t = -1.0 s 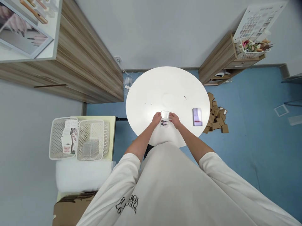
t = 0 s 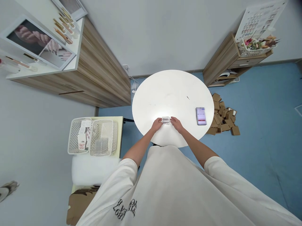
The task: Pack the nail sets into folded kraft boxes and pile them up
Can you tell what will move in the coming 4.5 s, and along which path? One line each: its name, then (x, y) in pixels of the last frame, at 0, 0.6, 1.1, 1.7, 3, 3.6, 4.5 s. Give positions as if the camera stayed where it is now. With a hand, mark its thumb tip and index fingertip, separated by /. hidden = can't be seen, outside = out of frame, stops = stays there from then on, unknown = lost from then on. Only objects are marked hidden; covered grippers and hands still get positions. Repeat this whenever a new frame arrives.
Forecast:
clear plastic nail set case: (166, 121) (166, 121) (165, 121) (152, 120) stops
left hand: (163, 123)/(163, 120) (163, 131)/(166, 126) (162, 133)/(166, 127) (149, 132)/(152, 127) unknown
right hand: (171, 122)/(170, 117) (171, 130)/(168, 124) (170, 131)/(167, 123) (157, 131)/(155, 122) (168, 152)/(167, 145) (141, 160)/(140, 154) (118, 168)/(118, 164)

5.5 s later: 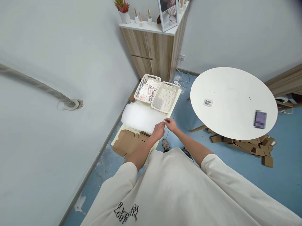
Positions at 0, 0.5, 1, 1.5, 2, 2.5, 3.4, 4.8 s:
white foam wrap sheet: (143, 118) (144, 118) (144, 118) (143, 118) (173, 112) (197, 110) (219, 104) (219, 108)
left hand: (162, 129)/(165, 123) (164, 126)/(165, 122) (162, 128)/(165, 124) (162, 125)/(161, 120) (177, 115)/(174, 107) (204, 112)/(202, 105) (223, 117)/(224, 112) (207, 104)/(211, 102)
right hand: (166, 122)/(164, 120) (167, 123)/(168, 119) (167, 121)/(166, 121) (165, 119)/(163, 119) (194, 103)/(193, 104) (228, 106)/(227, 105) (240, 115)/(237, 113) (231, 117)/(229, 114)

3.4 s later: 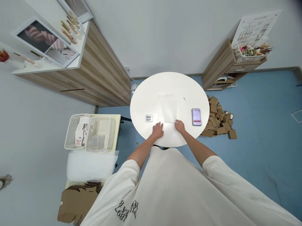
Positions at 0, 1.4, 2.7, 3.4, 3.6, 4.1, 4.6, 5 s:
clear plastic nail set case: (149, 118) (150, 118) (168, 114) (168, 113) (168, 113) (170, 114) (166, 121) (165, 123)
white foam wrap sheet: (168, 110) (170, 111) (170, 111) (169, 111) (168, 111) (169, 112) (167, 118) (167, 119)
left hand: (163, 131)/(163, 124) (146, 123)/(149, 118) (166, 117)/(169, 113) (162, 114)/(166, 112) (165, 120)/(169, 119) (165, 118)/(169, 113) (164, 125)/(165, 120) (163, 126)/(164, 123)
right hand: (176, 123)/(176, 120) (169, 129)/(168, 125) (174, 125)/(172, 124) (173, 114)/(172, 115) (173, 113)/(172, 114) (175, 113)/(173, 111) (169, 125)/(166, 122) (167, 125)/(165, 123)

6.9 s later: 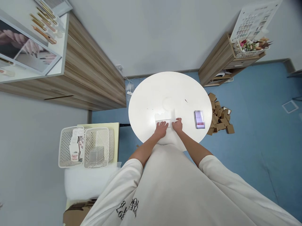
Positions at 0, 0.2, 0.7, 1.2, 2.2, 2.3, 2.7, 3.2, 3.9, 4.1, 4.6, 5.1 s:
clear plastic nail set case: (166, 124) (163, 123) (161, 124) (162, 124) (165, 124) (165, 125) (166, 123) (165, 122) (165, 121) (163, 120) (143, 120) (142, 120)
white foam wrap sheet: (165, 118) (162, 118) (161, 120) (162, 120) (165, 118) (166, 119) (166, 118) (165, 121) (165, 121) (163, 120) (143, 120) (142, 120)
left hand: (164, 131)/(169, 124) (163, 131)/(168, 125) (157, 127)/(154, 123) (160, 126)/(159, 124) (162, 127)/(165, 122) (162, 128)/(165, 122) (163, 128)/(167, 122) (164, 124)/(163, 124) (162, 132)/(165, 123) (160, 132)/(162, 123) (141, 132)/(142, 123) (141, 130)/(142, 122)
right hand: (174, 123)/(176, 120) (170, 124)/(170, 122) (169, 128)/(165, 123) (169, 130)/(165, 125) (169, 128)/(166, 123) (169, 129)/(166, 123) (171, 131)/(167, 123) (168, 125)/(167, 123) (169, 125)/(168, 120) (166, 127)/(165, 121) (149, 127)/(145, 120) (154, 131)/(154, 124)

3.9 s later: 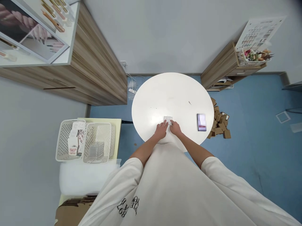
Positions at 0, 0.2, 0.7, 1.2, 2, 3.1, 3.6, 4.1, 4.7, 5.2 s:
clear plastic nail set case: (168, 121) (166, 120) (146, 118) stops
white foam wrap sheet: (168, 121) (166, 120) (146, 118) stops
brown kraft box blank: (71, 215) (71, 215) (71, 215) (71, 215) (71, 215) (71, 215) (71, 215) (81, 215) (75, 222) outside
left hand: (165, 132)/(169, 123) (162, 131)/(166, 122) (143, 130)/(146, 121) (144, 128)/(146, 120) (157, 151)/(157, 142) (111, 215)/(107, 206) outside outside outside outside
right hand: (172, 125)/(171, 121) (169, 127)/(168, 120) (152, 126)/(149, 119) (157, 130)/(157, 123) (175, 147)/(172, 141) (128, 191)/(124, 185) (103, 213)/(100, 207) (98, 219)/(94, 214) outside outside

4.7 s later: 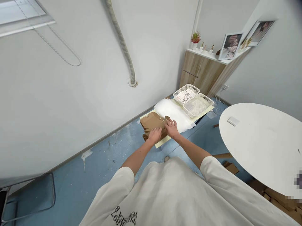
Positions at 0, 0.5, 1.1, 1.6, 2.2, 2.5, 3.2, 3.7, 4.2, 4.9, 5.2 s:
brown kraft box blank: (155, 124) (156, 123) (176, 107) (228, 118) (265, 146) (266, 144) (256, 139) stops
left hand: (160, 132)/(161, 131) (161, 131)/(164, 124) (179, 122)/(183, 114) (233, 133)/(240, 127) (270, 154)/(272, 153) (268, 151)/(269, 151) (253, 143)/(252, 144) (253, 143)/(258, 142) (253, 142)/(262, 141) (256, 142)/(260, 142) (251, 139)/(260, 137)
right hand: (168, 129)/(163, 124) (167, 124)/(163, 122) (189, 117)/(185, 111) (246, 135)/(244, 126) (288, 165)/(284, 157) (284, 162)/(279, 156) (266, 153)/(259, 152) (269, 148)/(264, 148) (281, 144)/(276, 142) (261, 146)/(268, 140) (260, 147)/(267, 141)

